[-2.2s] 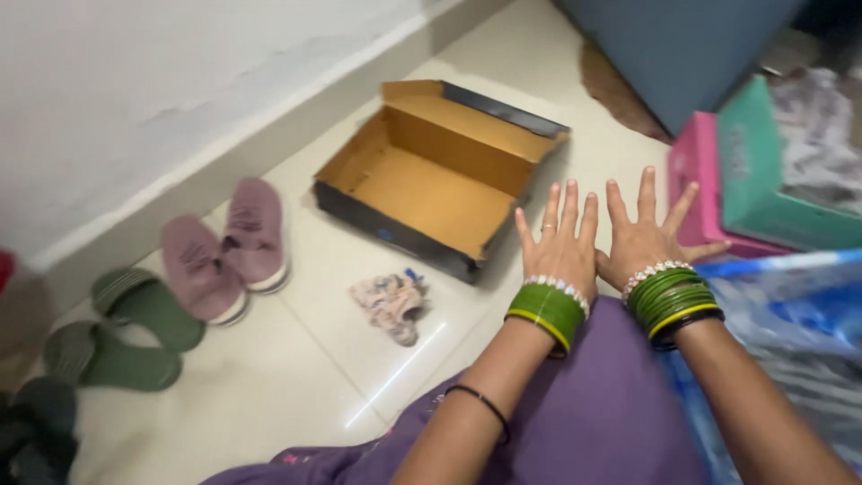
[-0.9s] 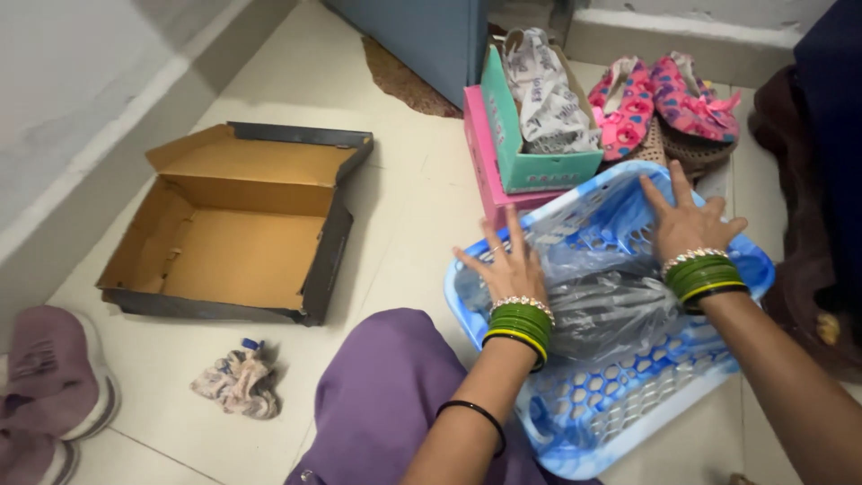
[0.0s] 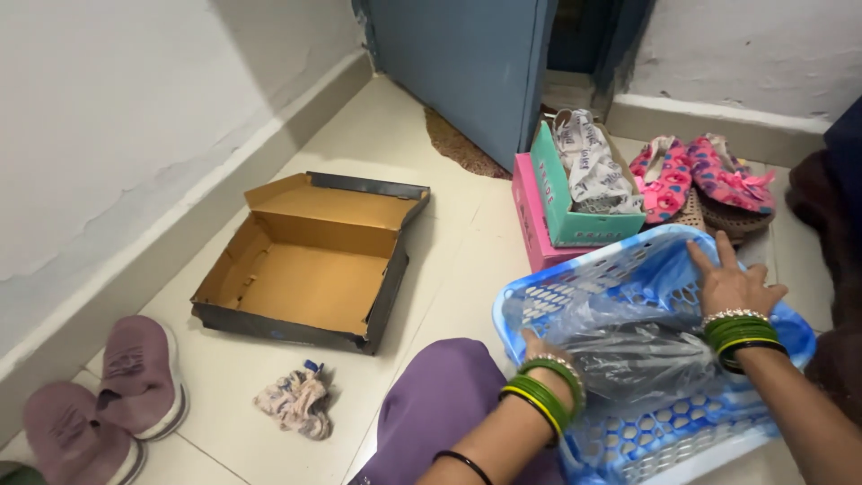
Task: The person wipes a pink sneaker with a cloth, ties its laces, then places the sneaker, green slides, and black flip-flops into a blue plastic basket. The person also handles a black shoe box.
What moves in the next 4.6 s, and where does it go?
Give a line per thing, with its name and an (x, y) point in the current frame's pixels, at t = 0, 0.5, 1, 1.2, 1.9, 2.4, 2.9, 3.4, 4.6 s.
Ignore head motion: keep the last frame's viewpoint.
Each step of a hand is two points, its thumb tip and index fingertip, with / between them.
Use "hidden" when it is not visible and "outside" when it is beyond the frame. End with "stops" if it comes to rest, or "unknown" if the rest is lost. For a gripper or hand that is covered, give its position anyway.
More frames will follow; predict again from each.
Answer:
blue plastic basket: (649, 357) (641, 322) (542, 250) (459, 265) (161, 461) (155, 448) stops
clear bag with black footwear: (640, 361) (640, 361) (640, 361) (640, 361) (640, 361) (640, 361) (57, 478) (219, 284) (294, 301)
left hand: (570, 396)/(569, 374) (490, 315)/(494, 317) (395, 330)/(406, 327) (312, 343)/(320, 339) outside outside/(154, 459) outside/(114, 460) (278, 377)/(175, 332) (272, 369)/(214, 334)
right hand: (706, 281)/(692, 245) (721, 217)/(710, 192) (609, 72)/(588, 54) (505, 107)/(488, 91) (199, 345)/(171, 336) outside/(125, 458) (153, 464)/(134, 448) (242, 295)/(261, 301) (283, 340)/(273, 305)

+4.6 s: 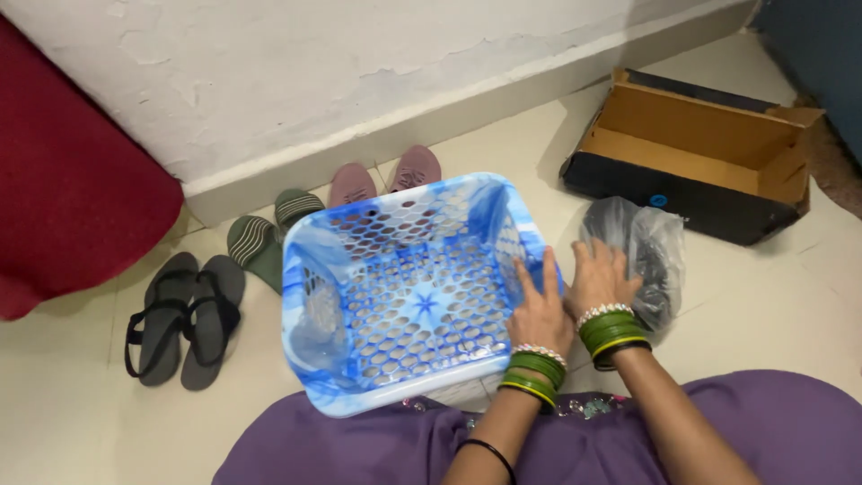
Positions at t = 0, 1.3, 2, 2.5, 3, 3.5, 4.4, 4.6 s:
blue plastic basket: (420, 294) (476, 271) (478, 184) (519, 177) (511, 166) (519, 182) (546, 177) (539, 184)
clear bag with black footwear: (636, 263) (615, 337) stops
black shoe box: (694, 159) (740, 224) (726, 217) stops
left hand: (565, 311)/(542, 247) (609, 300)/(565, 227) (505, 270)/(506, 273) (538, 250)/(538, 253) (516, 240)/(518, 239) (506, 257)/(504, 254) (525, 267)/(526, 263) (523, 268)/(525, 264)
right hand: (566, 284)/(576, 245) (613, 204)/(632, 199) (582, 200)/(633, 146) (617, 224)/(667, 176) (529, 258)/(522, 216) (549, 260)/(536, 248) (554, 259)/(541, 250) (559, 270)/(543, 254)

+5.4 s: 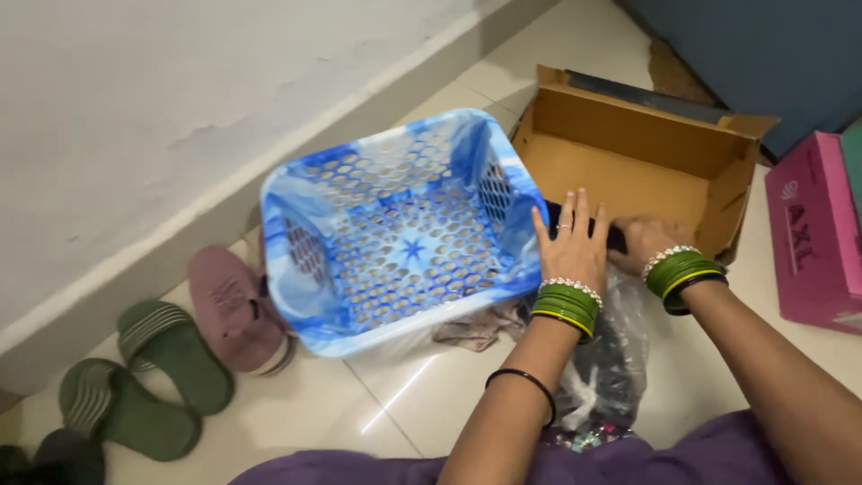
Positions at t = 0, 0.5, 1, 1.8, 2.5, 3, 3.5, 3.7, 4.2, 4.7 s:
blue plastic basket: (404, 232) (404, 232) (404, 232) (404, 232) (404, 232) (446, 187) (451, 185) (451, 185) (455, 182) (476, 175)
black shoe box: (636, 168) (635, 192) (634, 193) (640, 157) (650, 207) stops
pink sneaker: (237, 310) (237, 310) (237, 310) (237, 310) (237, 310) (237, 310) (237, 310) (237, 310) (258, 334) (271, 327)
pink sneaker: (306, 272) (306, 272) (306, 272) (306, 272) (306, 272) (306, 272) (306, 272) (306, 272) (306, 272) (320, 282)
left hand: (595, 242)/(592, 199) (567, 231)/(563, 229) (631, 232)/(600, 203) (630, 238)/(634, 233) (528, 238)/(504, 212) (483, 270)/(467, 251) (414, 285)/(378, 253) (361, 304)/(310, 282) (346, 334)/(334, 312) (336, 349)/(331, 340)
right hand: (609, 246)/(615, 221) (678, 166)/(695, 158) (714, 170)/(729, 167) (689, 164)/(748, 115) (572, 231)/(565, 199) (492, 257)/(495, 249) (435, 296)/(428, 256) (391, 327)/(364, 296) (420, 317)/(377, 293) (371, 355)/(335, 306)

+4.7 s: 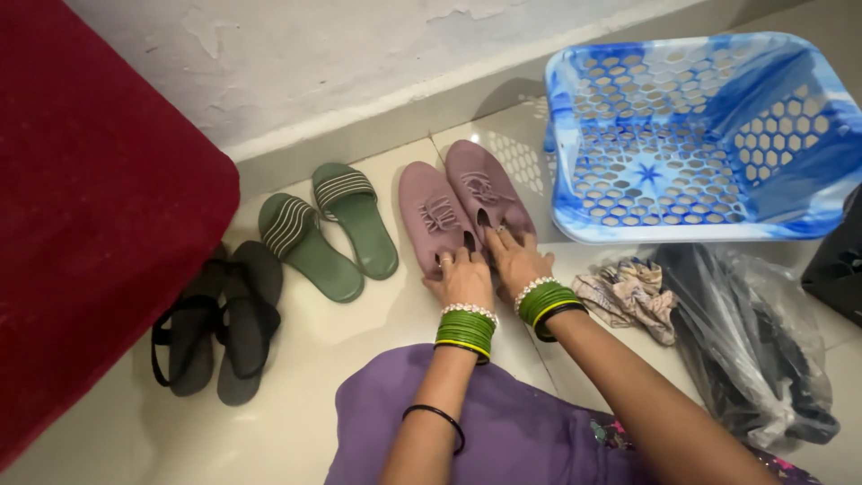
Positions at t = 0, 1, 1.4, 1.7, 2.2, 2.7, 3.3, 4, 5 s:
pink sneaker: (435, 222) (477, 194) (611, 131) (662, 117) (637, 132) (597, 151) (601, 124) (583, 149) (583, 149)
pink sneaker: (488, 199) (573, 188) (706, 138) (743, 124) (704, 140) (657, 173) (657, 171) (592, 195) (592, 195)
left hand: (477, 268)/(472, 258) (557, 289)/(550, 268) (662, 260)/(673, 233) (690, 222)/(703, 199) (669, 209)/(665, 171) (626, 210)/(628, 177) (585, 179)/(597, 171) (569, 220)/(546, 189) (419, 280)/(382, 234)
right hand: (505, 289)/(489, 228) (575, 317)/(583, 251) (684, 272)/(709, 209) (710, 235)/(730, 185) (681, 227)/(702, 174) (650, 245)/(654, 191) (598, 233)/(623, 188) (573, 240)/(586, 204) (424, 295)/(409, 244)

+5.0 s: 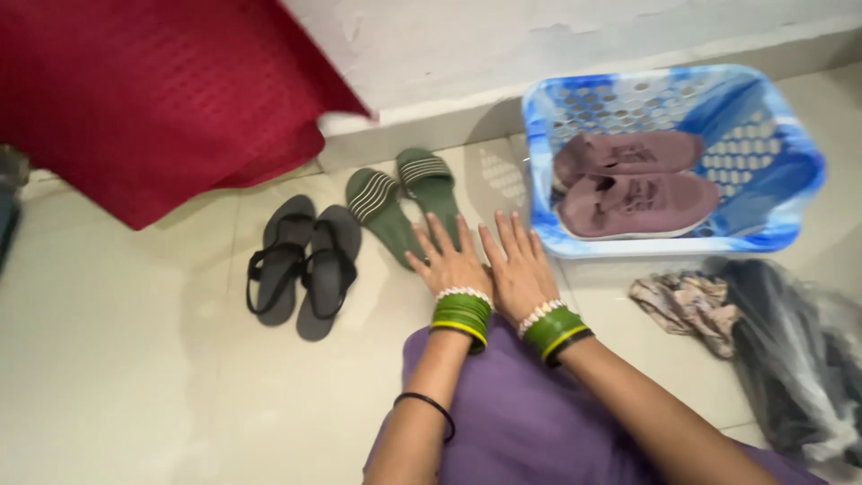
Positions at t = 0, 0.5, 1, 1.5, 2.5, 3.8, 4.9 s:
green slide with striped strap: (384, 216) (384, 216) (403, 209) (392, 190) (697, 150) (678, 153) (678, 153)
green slide with striped strap: (431, 193) (431, 193) (458, 200) (462, 174) (736, 203) (713, 202) (701, 204)
left hand: (485, 257)/(459, 213) (453, 241)/(441, 212) (456, 254)/(439, 233) (461, 256)/(440, 221) (672, 211)/(680, 186) (685, 235)/(670, 182) (681, 234)/(666, 184)
right hand: (489, 271)/(483, 222) (456, 241)/(446, 219) (463, 251)/(460, 239) (469, 244)/(459, 223) (682, 223)/(679, 212) (701, 231)/(707, 201) (698, 230)/(702, 202)

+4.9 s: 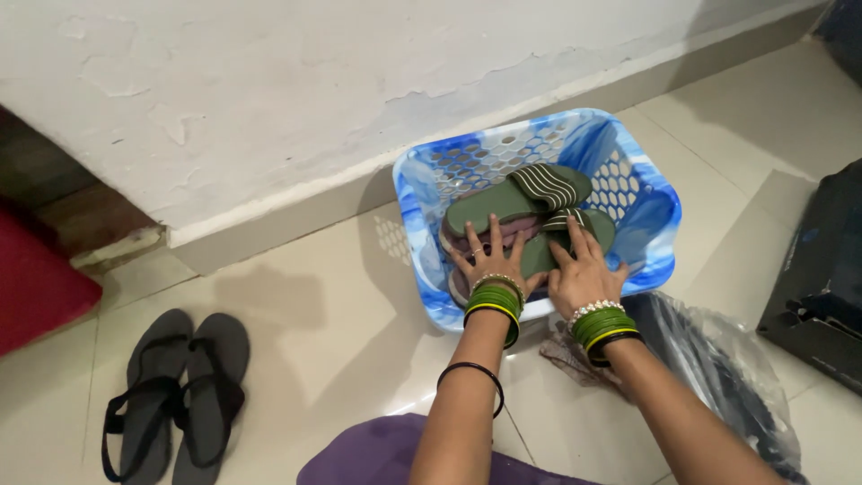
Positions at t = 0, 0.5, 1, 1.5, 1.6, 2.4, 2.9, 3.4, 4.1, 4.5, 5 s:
green slide with striped strap: (555, 245) (543, 275) stops
black flip-flop sandal: (148, 396) (148, 396) (148, 396) (148, 396) (148, 396) (191, 400) (325, 296) (539, 188) (559, 199) (559, 199) (597, 201)
black flip-flop sandal: (211, 399) (211, 399) (211, 399) (211, 399) (211, 399) (249, 380) (397, 276) (603, 212) (623, 227) (623, 227) (695, 240)
left hand: (545, 279)/(522, 231) (521, 287)/(505, 248) (393, 369)/(364, 322) (249, 465)/(194, 436) (242, 462)/(195, 432) (266, 408)/(199, 432) (368, 336)/(310, 318) (553, 244)/(538, 202) (567, 269)/(558, 226) (595, 283)/(572, 235) (606, 259)/(585, 218)
right hand: (557, 274)/(554, 244) (531, 292)/(526, 260) (392, 378)/(376, 331) outside/(245, 441) outside/(242, 442) (272, 445)/(287, 390) (418, 383)/(411, 317) (552, 308)/(555, 254) (591, 301)/(566, 257) (614, 319)/(605, 251) (613, 326)/(621, 279)

